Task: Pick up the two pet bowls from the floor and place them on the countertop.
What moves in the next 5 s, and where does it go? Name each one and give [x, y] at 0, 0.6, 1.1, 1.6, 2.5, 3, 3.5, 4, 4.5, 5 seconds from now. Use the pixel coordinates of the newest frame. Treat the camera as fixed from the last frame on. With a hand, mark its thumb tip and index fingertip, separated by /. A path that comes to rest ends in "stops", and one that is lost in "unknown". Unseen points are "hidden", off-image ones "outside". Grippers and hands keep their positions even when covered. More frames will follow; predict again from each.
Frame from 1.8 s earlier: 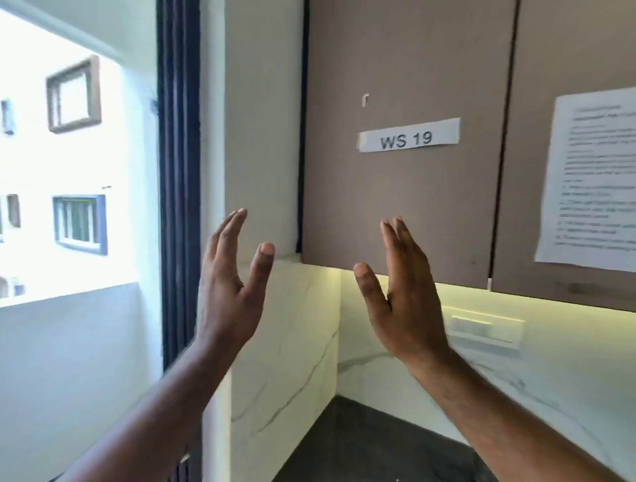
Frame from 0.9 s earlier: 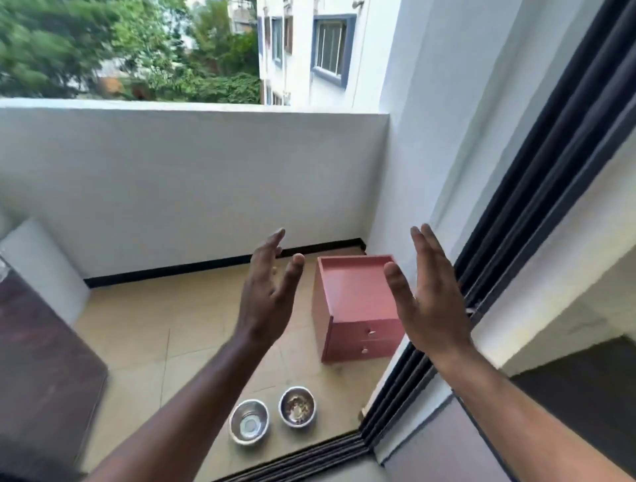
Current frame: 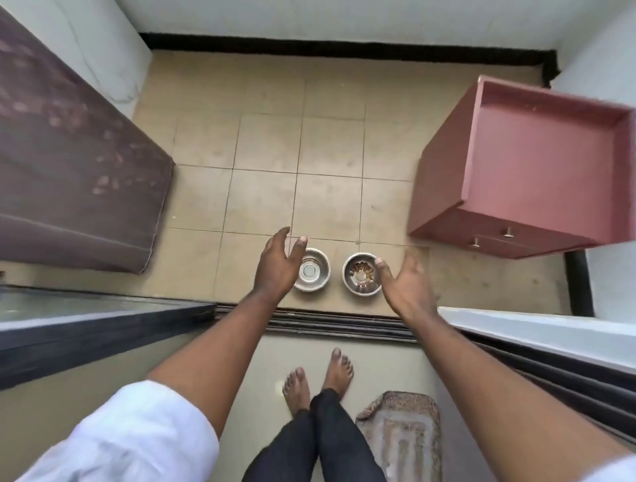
steel water bowl: [311, 270] [311, 270] [310, 269] [313, 264] [351, 289] outside hidden outside outside outside
steel bowl with kibble: [363, 274] [363, 274] [364, 274] [369, 272] [481, 361] outside hidden hidden hidden hidden
left hand: [303, 237]/[289, 229] [299, 269]/[288, 261] [293, 277]/[288, 264] [294, 276]/[291, 260] [312, 293]/[306, 280] outside outside outside outside outside
right hand: [380, 259]/[408, 251] [361, 279]/[377, 285] [368, 291]/[381, 288] [376, 289]/[389, 282] [491, 419]/[520, 399] outside unknown

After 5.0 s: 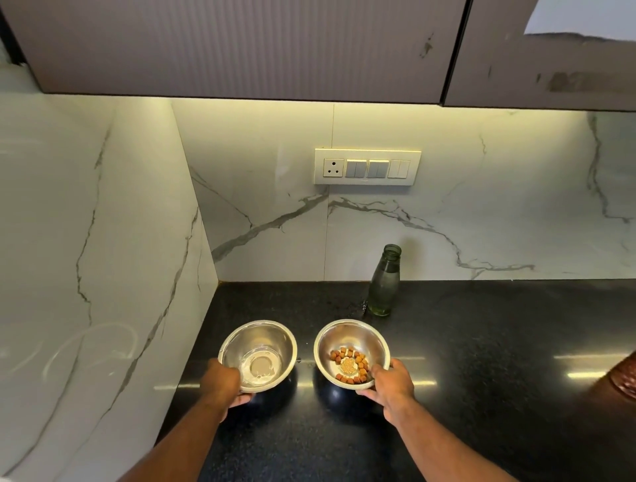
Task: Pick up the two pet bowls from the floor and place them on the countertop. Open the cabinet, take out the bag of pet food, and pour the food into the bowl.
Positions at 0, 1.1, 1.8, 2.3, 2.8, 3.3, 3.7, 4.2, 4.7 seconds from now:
brown cabinet door labeled WS 19: [238, 48] [238, 48] outside outside hidden hidden hidden hidden hidden
left hand: [236, 379]/[227, 366] [232, 172]/[184, 133] [263, 112]/outside [247, 122]/outside unknown
right hand: [370, 370]/[377, 363] [340, 202]/[373, 161] [373, 94]/outside outside unknown

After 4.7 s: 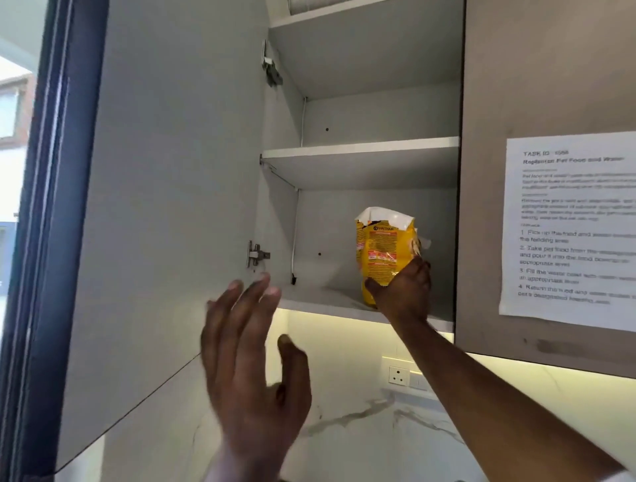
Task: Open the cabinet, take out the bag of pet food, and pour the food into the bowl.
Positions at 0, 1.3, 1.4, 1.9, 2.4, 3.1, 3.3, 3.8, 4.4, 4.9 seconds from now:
yellow pet food bag: [388, 256] [374, 271] [381, 279] [486, 439] outside outside outside outside outside outside
left hand: [275, 338]/[270, 294] [362, 271]/[372, 256] [370, 278]/[379, 260] [450, 426]/[429, 387] outside outside outside outside outside outside
right hand: [367, 280]/[419, 258] [382, 299]/[411, 257] [391, 316]/[414, 265] [469, 477]/[482, 389] outside outside outside outside outside outside

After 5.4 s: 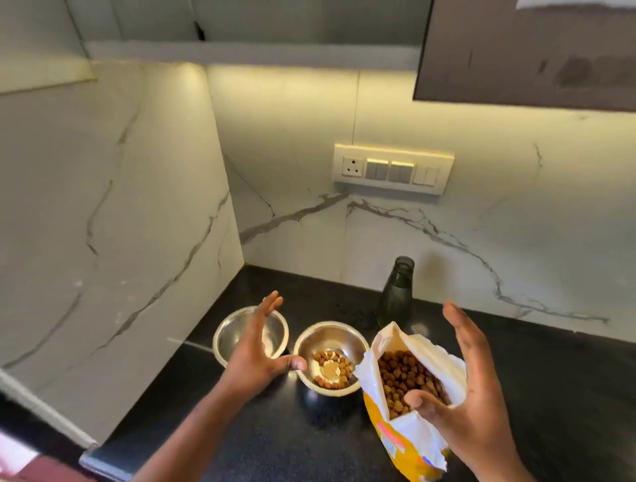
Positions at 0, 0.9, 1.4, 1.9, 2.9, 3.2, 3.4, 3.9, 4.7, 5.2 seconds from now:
left hand: [309, 365]/[276, 291] outside unknown

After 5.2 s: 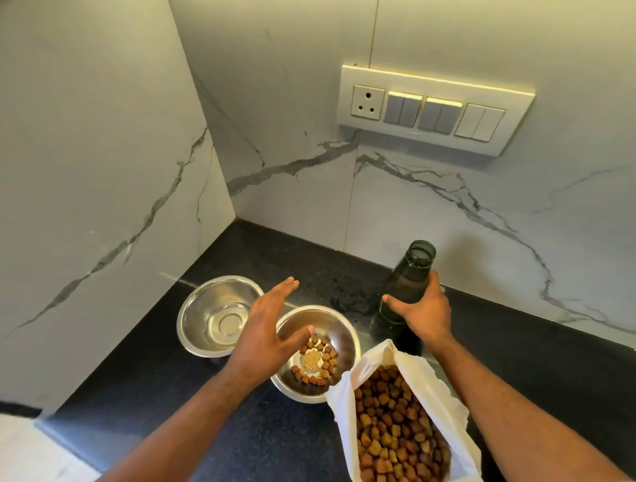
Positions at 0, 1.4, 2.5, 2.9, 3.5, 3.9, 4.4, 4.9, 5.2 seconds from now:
yellow pet food bag: [402, 422] [402, 422] [402, 422] [402, 422] [403, 429] [416, 419] [437, 429] [412, 425] [405, 410]
dark green bottle: [405, 284] [294, 248] [288, 253] stops
left hand: [312, 328]/[296, 278] [246, 313]/[213, 275] [295, 336]/[280, 282] [330, 418]/[350, 339] [356, 447]/[382, 354] [391, 436]/[397, 355] [417, 481]/[393, 397] [403, 466]/[381, 403] [395, 450]/[381, 397]
right hand: [384, 300]/[413, 273] [278, 272]/[294, 235] [368, 309]/[378, 282] [496, 480]/[454, 446] outside/[415, 451] outside/[439, 447] outside/[484, 445] outside/[438, 405] [410, 474]/[417, 372]

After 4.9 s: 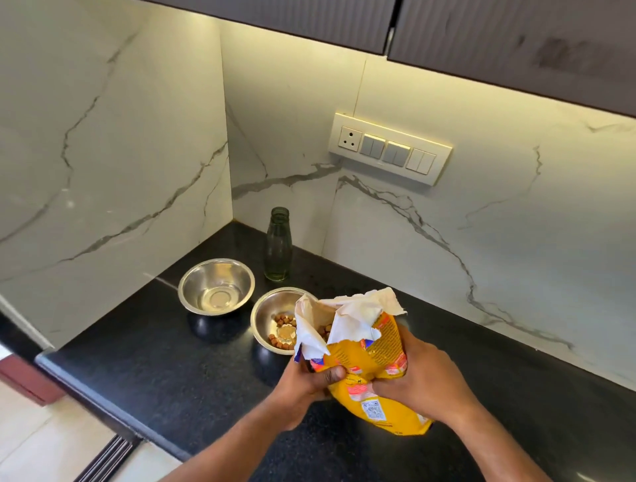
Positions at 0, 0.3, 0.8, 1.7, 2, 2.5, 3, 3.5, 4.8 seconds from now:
yellow pet food bag: [360, 360] [354, 350] [349, 340] [343, 329] [343, 330] [342, 328] [343, 327] [343, 326] [336, 317]
left hand: [350, 373]/[339, 346] [345, 361]/[340, 343] [342, 356]/[342, 346] [340, 344]/[344, 340] [342, 342]/[345, 343] [340, 340]/[344, 344] [339, 342]/[347, 343] [340, 341]/[349, 342] [331, 331]/[339, 332]
right hand: [361, 386]/[376, 329] [353, 364]/[366, 313] [344, 348]/[352, 296] [340, 325]/[343, 279] [339, 323]/[344, 279] [338, 319]/[340, 277] [339, 317]/[340, 277] [338, 315]/[339, 275] [329, 304]/[330, 268]

